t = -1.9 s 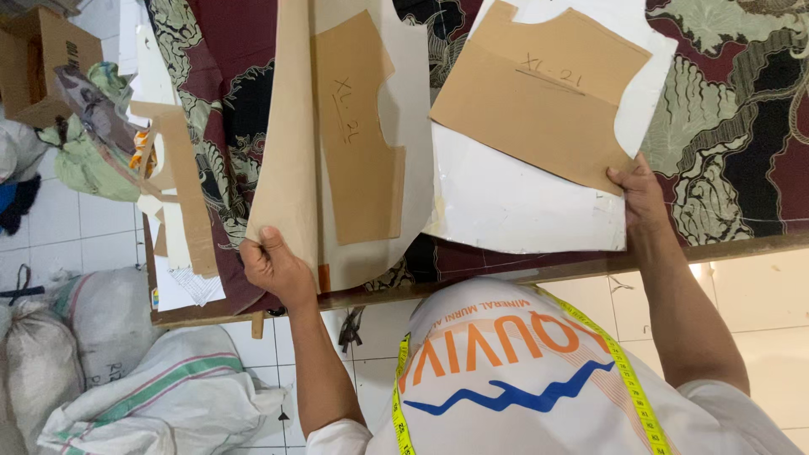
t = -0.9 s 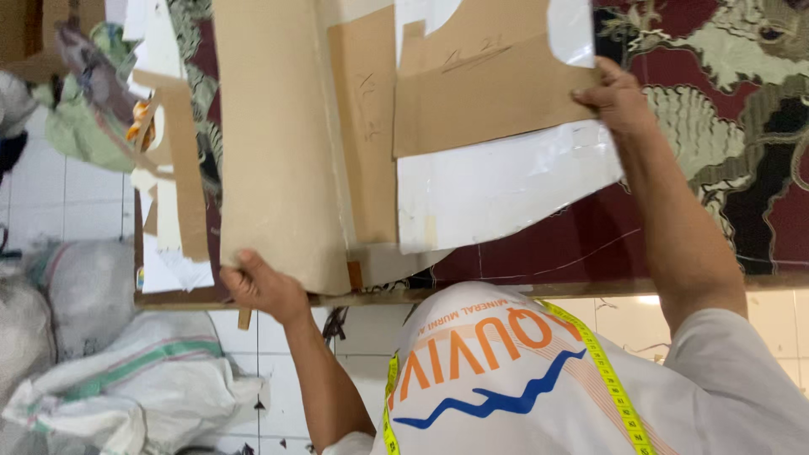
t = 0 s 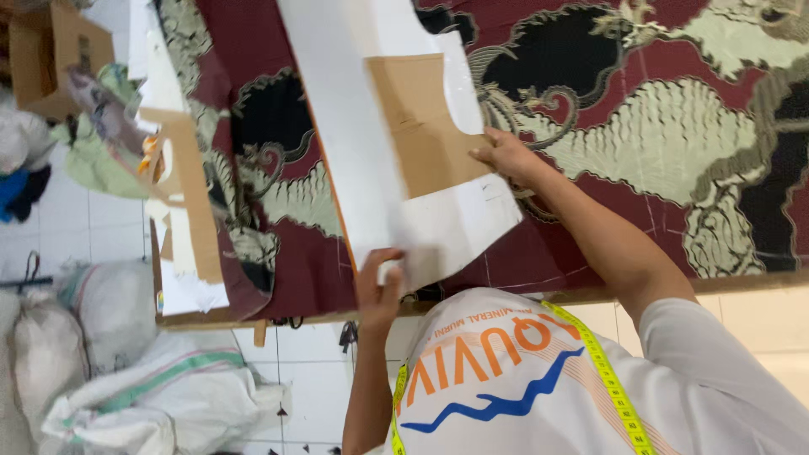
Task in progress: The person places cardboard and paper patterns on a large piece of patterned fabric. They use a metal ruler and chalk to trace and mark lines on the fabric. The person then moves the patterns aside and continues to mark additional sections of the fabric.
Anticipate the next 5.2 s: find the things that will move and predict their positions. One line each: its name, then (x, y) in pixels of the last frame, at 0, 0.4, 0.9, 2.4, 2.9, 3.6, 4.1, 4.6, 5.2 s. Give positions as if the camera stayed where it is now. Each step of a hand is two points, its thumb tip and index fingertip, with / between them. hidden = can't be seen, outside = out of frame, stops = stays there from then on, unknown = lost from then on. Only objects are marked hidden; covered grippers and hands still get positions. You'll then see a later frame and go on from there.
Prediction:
large folded shirt pattern with orange edge: (360, 139) (389, 168) (382, 169) (377, 156) stops
white shirt pattern with brown XL-2L piece: (436, 133) (478, 141) (476, 148) stops
long brown cardboard strip: (196, 202) (196, 202) (180, 206) (189, 177) (181, 200) (232, 217) stops
brown cardboard pocket frame: (142, 162) (142, 162) (142, 162) (142, 162) (142, 162) (142, 162) (165, 174) (162, 167) (76, 200)
maroon batik fabric: (607, 139) (607, 139) (607, 139) (358, 191) (356, 192) (360, 188) (362, 185) (351, 180) (328, 191)
left hand: (388, 263)/(386, 255) (349, 288)/(343, 284) (228, 262)/(208, 262) (226, 244)/(186, 220) (194, 258)/(171, 240) (207, 235)/(193, 224) (201, 211)/(195, 200) (189, 206)/(187, 201) (75, 252)/(87, 248)
right hand: (473, 151)/(481, 132) (501, 162)/(501, 154) (396, 235)/(399, 224) (281, 226)/(283, 200) (283, 222)/(283, 198) (290, 222)/(291, 198) (287, 222)/(288, 202) (286, 223)/(287, 202) (277, 228)/(280, 204)

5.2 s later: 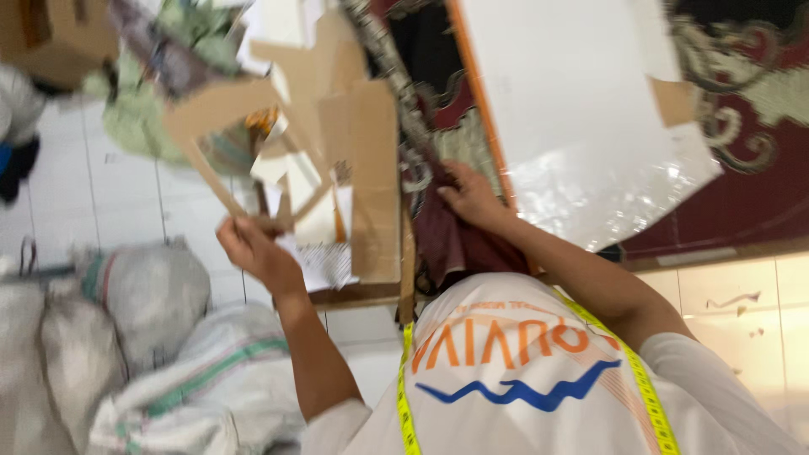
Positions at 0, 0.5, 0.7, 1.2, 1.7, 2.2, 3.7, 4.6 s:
brown cardboard pocket frame: (247, 152) (638, 212) (808, 269) outside outside outside outside hidden
maroon batik fabric: (449, 152) outside stops
left hand: (242, 219)/(250, 215) (453, 232)/(452, 226) (534, 245)/(534, 238) (769, 323)/(768, 312) outside outside outside outside
right hand: (440, 189)/(442, 161) (555, 215)/(547, 195) (635, 252)/(631, 229) outside outside outside outside outside

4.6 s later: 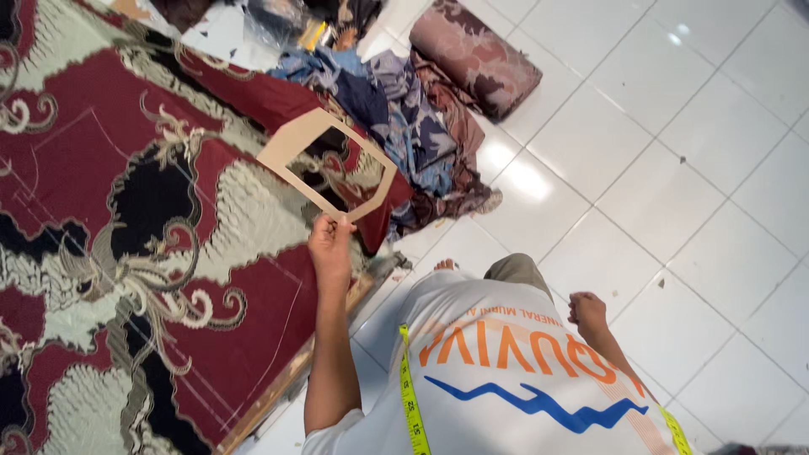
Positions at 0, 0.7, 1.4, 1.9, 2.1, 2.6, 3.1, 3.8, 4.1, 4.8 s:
brown cardboard pocket frame: (329, 162) (431, 71) outside outside outside outside (17, 92) hidden hidden hidden
left hand: (345, 220)/(347, 221) (445, 102)/(447, 108) (375, 2)/(380, 11) outside outside outside (55, 75)/(58, 79) outside outside outside
right hand: (565, 288)/(565, 288) (652, 3)/(648, 7) outside outside outside outside outside outside outside outside

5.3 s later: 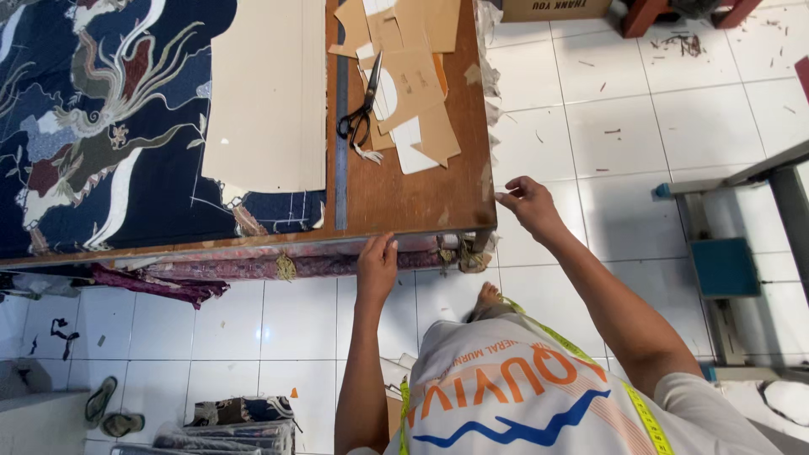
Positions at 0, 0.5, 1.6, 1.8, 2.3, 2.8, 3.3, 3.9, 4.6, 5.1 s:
brown 'All size' pattern with attached pieces: (415, 95) (414, 81) (417, 73) (421, 66) (419, 88) (413, 100) (449, 80) (434, 104) (439, 97) (432, 79)
white pocket frame: hidden hidden hidden hidden hidden hidden (342, 42) (342, 42) (360, 55) (355, 32)
black-handled tailor scissors: (363, 107) (363, 107) (347, 114) (352, 121) stops
left hand: (394, 241)/(391, 232) (372, 136)/(366, 124) (397, 101)/(381, 80) (422, 117)/(409, 92) (416, 142)/(414, 118) (417, 129)/(408, 102) (394, 124)/(377, 105) (369, 80)/(363, 67) (364, 69)/(365, 64) (357, 33)/(369, 34)
right hand: (499, 193)/(507, 189) (426, 121)/(457, 97) (441, 117)/(452, 112) (441, 93)/(449, 87) (432, 89)/(437, 84) (428, 104)/(437, 98) (464, 76)/(464, 71) (450, 100)/(453, 94) (459, 92)/(460, 86) (450, 71)/(452, 69)

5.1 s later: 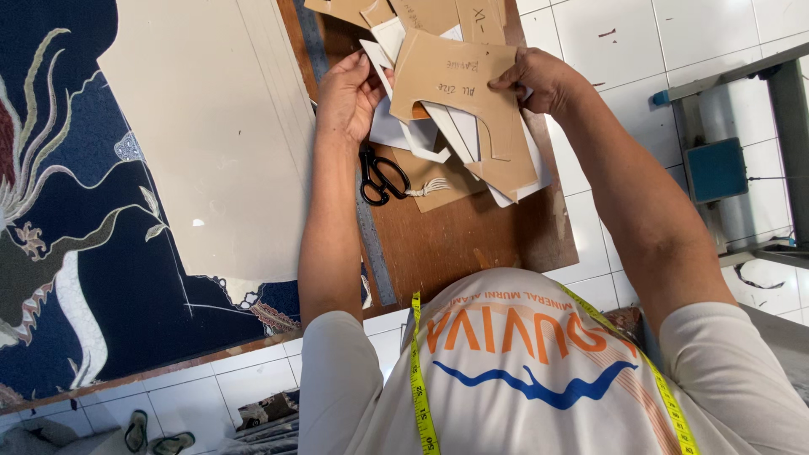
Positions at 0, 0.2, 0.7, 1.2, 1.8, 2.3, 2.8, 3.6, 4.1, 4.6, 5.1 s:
brown 'All size' pattern with attached pieces: (461, 86) (465, 85) (455, 98) (439, 115) (415, 134) (455, 173) hidden hidden hidden hidden hidden
white pocket frame: (402, 107) (401, 111) (383, 109) (389, 138) (388, 153) (384, 170) hidden hidden hidden hidden hidden
white pentagon pocket pattern: (389, 126) (387, 127) (385, 103) (330, 54) (374, 327) (486, 423) outside outside outside outside outside
left hand: (361, 54)/(376, 50) (377, 73)/(384, 52) (392, 123)/(378, 112) (322, 73)/(315, 65) (385, 353)/(373, 346) (506, 429)/(498, 433) outside outside outside outside outside
right hand: (494, 81)/(492, 72) (495, 76)/(492, 61) (494, 97)/(505, 60) (469, 111)/(486, 77) (436, 180)/(413, 171) unknown

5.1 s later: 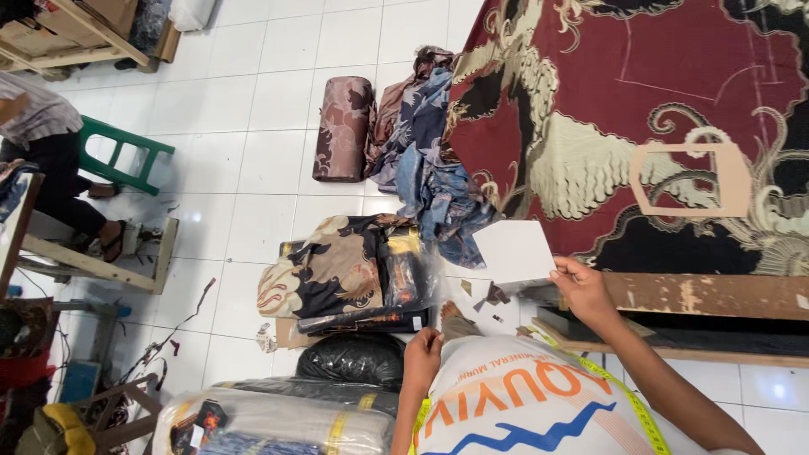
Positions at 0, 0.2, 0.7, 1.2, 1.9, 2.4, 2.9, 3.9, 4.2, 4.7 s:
white pentagon pocket pattern: (514, 253) (463, 235) (408, 161) (360, 113) outside outside outside outside outside outside
left hand: (440, 337)/(437, 339) (408, 294)/(405, 294) (346, 261)/(344, 260) (345, 216)/(345, 220) (229, 44)/(232, 50) outside outside outside outside outside
right hand: (550, 276)/(546, 264) (501, 256)/(497, 246) (443, 162)/(437, 154) (387, 106)/(379, 101) outside outside outside outside outside outside

